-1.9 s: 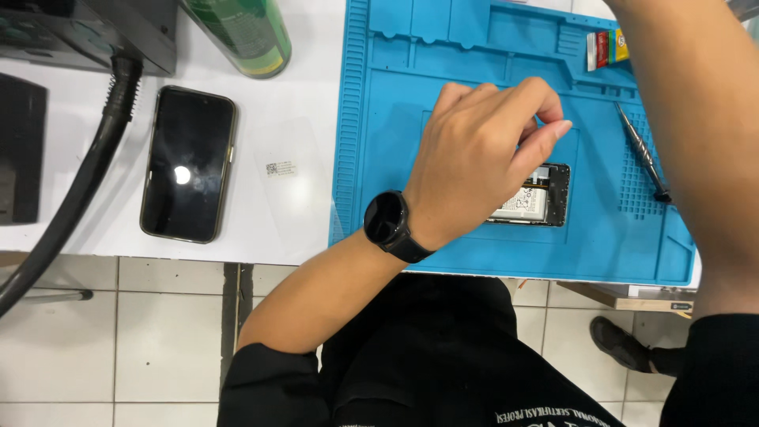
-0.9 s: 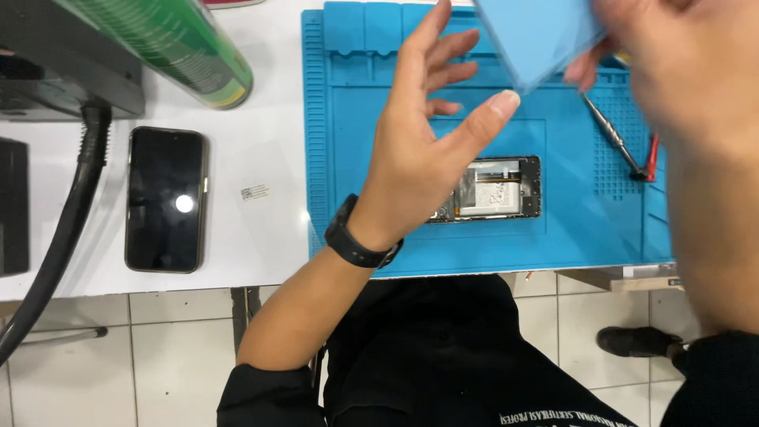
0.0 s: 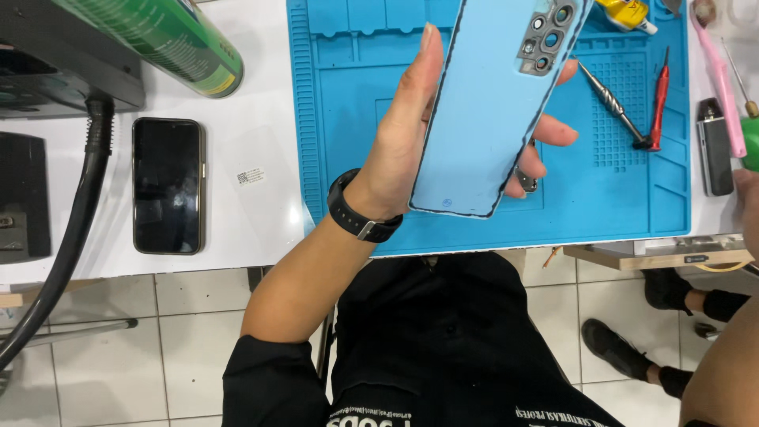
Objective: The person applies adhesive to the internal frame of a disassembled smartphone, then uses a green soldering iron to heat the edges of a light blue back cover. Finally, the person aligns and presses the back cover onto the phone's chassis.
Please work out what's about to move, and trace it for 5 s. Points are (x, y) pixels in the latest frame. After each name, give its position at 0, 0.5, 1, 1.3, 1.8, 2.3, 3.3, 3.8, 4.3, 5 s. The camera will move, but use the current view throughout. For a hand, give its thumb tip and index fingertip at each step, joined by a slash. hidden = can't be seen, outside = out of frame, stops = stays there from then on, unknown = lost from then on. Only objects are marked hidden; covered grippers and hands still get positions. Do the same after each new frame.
light blue phone back cover: (498, 95) (483, 76) (451, 73) (444, 65) (458, 74) (452, 72) (481, 82) (503, 88) (517, 95) (517, 93)
green soldering iron tool: (751, 140) (663, 180) (521, 245) (518, 245) (520, 237) (517, 236) (534, 218) (547, 209) (559, 200) (562, 195)
left hand: (420, 50)/(566, 72) (416, 44)/(548, 50) (379, 38)/(506, 18) (368, 39)/(465, 6) (380, 50)/(474, 22) (376, 46)/(449, 4) (500, 90)/(535, 61) (518, 109)/(553, 89) (526, 118)/(556, 112) (528, 118)/(556, 121)

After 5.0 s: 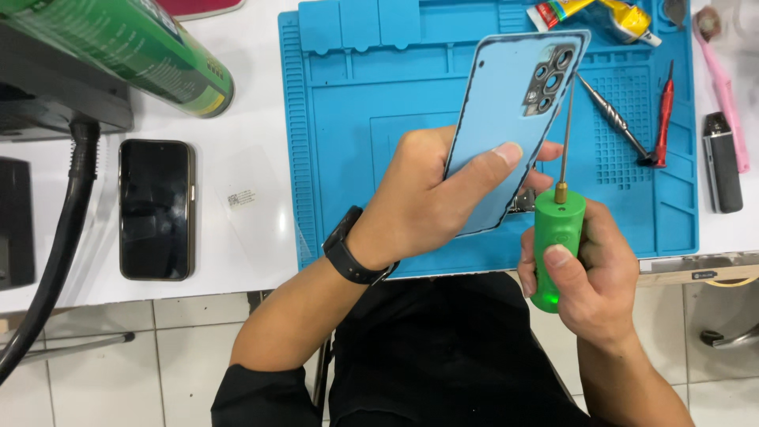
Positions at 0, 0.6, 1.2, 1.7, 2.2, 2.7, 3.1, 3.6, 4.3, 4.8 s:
light blue phone back cover: (508, 128) (498, 137) (500, 132) (503, 129) (503, 130) (500, 128) (503, 131) (494, 132) (562, 119) (439, 106)
green soldering iron tool: (559, 227) (555, 231) (553, 228) (557, 223) (557, 223) (551, 229) (553, 227) (556, 235) (675, 193) (498, 245)
left hand: (518, 157)/(549, 155) (513, 156)/(546, 155) (513, 153)/(544, 160) (517, 151)/(541, 139) (515, 150)/(544, 109) (513, 148)/(542, 108) (514, 150)/(544, 108) (507, 147)/(534, 105) (489, 173)/(506, 33) (450, 86)/(480, 43)
right hand: (554, 257)/(547, 213) (551, 255)/(538, 197) (550, 254)/(536, 205) (553, 250)/(539, 203) (553, 250)/(541, 213) (550, 255)/(536, 217) (551, 253)/(538, 215) (561, 262)/(539, 218) (700, 215)/(659, 138) (514, 262)/(461, 206)

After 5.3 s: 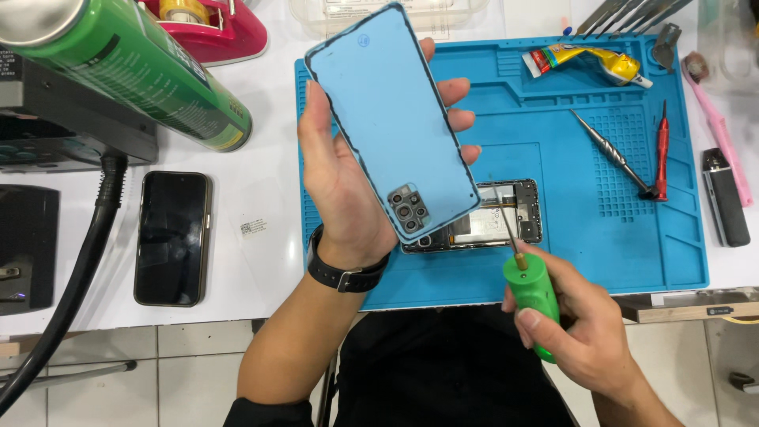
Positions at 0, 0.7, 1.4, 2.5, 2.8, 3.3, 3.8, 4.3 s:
light blue phone back cover: (391, 122) (380, 110) (390, 111) (396, 111) (397, 109) (397, 108) (389, 110) (407, 139)
green soldering iron tool: (530, 288) (505, 301) (499, 303) (507, 297) (507, 294) (508, 294) (513, 291) (509, 297)
left hand: (311, 98)/(430, 54) (305, 110)/(406, 42) (319, 108)/(422, 46) (321, 98)/(432, 45) (324, 102)/(433, 46) (320, 100)/(430, 45) (309, 93)/(422, 43) (321, 111)/(444, 93)
right hand: (525, 316)/(517, 251) (495, 335)/(494, 268) (491, 338)/(488, 272) (499, 330)/(497, 264) (500, 331)/(496, 264) (499, 329)/(496, 263) (505, 325)/(507, 261) (501, 332)/(503, 269)

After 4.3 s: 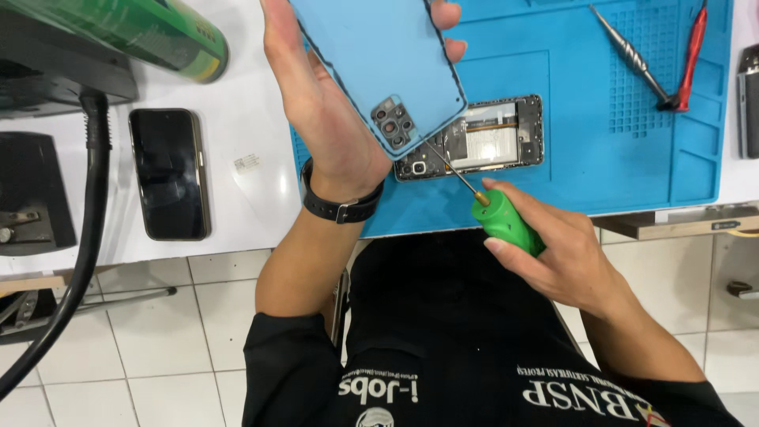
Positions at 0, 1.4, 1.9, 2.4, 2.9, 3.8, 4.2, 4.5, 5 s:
light blue phone back cover: (374, 47) (365, 9) (360, 8) (359, 12) (353, 8) (356, 17) (373, 20) (372, 21) (410, 36)
green soldering iron tool: (500, 218) (501, 217) (502, 218) (503, 215) (523, 208) (525, 203) (526, 201) (528, 201) (529, 196)
left hand: (272, 19)/outside (277, 5)/outside outside (268, 2)/outside outside outside outside outside (426, 18)/outside
right hand: (491, 252)/(495, 191) (491, 250)/(492, 187) (490, 251)/(491, 187) (492, 250)/(496, 185) (509, 240)/(514, 180) (514, 236)/(518, 177) (515, 234)/(518, 177) (516, 234)/(520, 177) (519, 227)/(519, 170)

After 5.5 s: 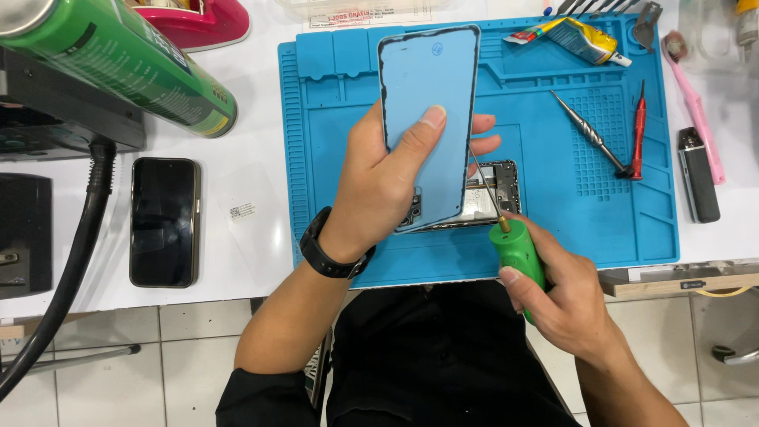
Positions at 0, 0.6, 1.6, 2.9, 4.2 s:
light blue phone back cover: (427, 126) (431, 126) (445, 134) (441, 129) (451, 131)
green soldering iron tool: (515, 248) (515, 247) (519, 241) (499, 239) (502, 220)
left hand: (442, 119)/(464, 93) (444, 123)/(465, 98) (458, 135)/(476, 110) (454, 131)/(474, 105) (461, 134)/(483, 114)
right hand: (506, 276)/(507, 223) (507, 275)/(508, 223) (510, 266)/(511, 215) (493, 262)/(488, 218) (496, 242)/(491, 195)

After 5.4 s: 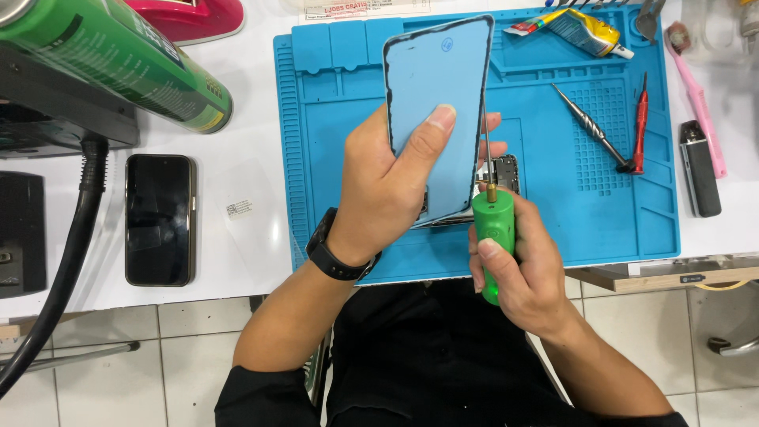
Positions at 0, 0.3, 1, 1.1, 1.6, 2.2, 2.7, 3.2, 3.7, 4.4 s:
light blue phone back cover: (435, 119) (431, 117) (423, 114) (423, 114) (408, 109) (363, 101) (319, 93) (373, 103) (383, 113) (415, 115)
green soldering iron tool: (495, 223) (492, 228) (490, 235) (490, 235) (485, 236) (479, 243) (479, 253) (491, 239) (748, 183) (751, 180)
left hand: (450, 121)/(474, 97) (446, 120)/(470, 96) (439, 115)/(463, 98) (438, 115)/(462, 96) (425, 109)/(451, 93) (374, 88)/(403, 71) (318, 73)/(353, 50) (385, 95)/(413, 75) (401, 105)/(411, 86) (422, 112)/(417, 77)
right hand: (488, 248)/(484, 201) (487, 252)/(481, 208) (484, 259)/(479, 214) (484, 259)/(479, 215) (480, 262)/(474, 215) (474, 270)/(469, 222) (476, 283)/(472, 232) (486, 269)/(484, 219) (712, 191)/(753, 168) (735, 205)/(704, 233)

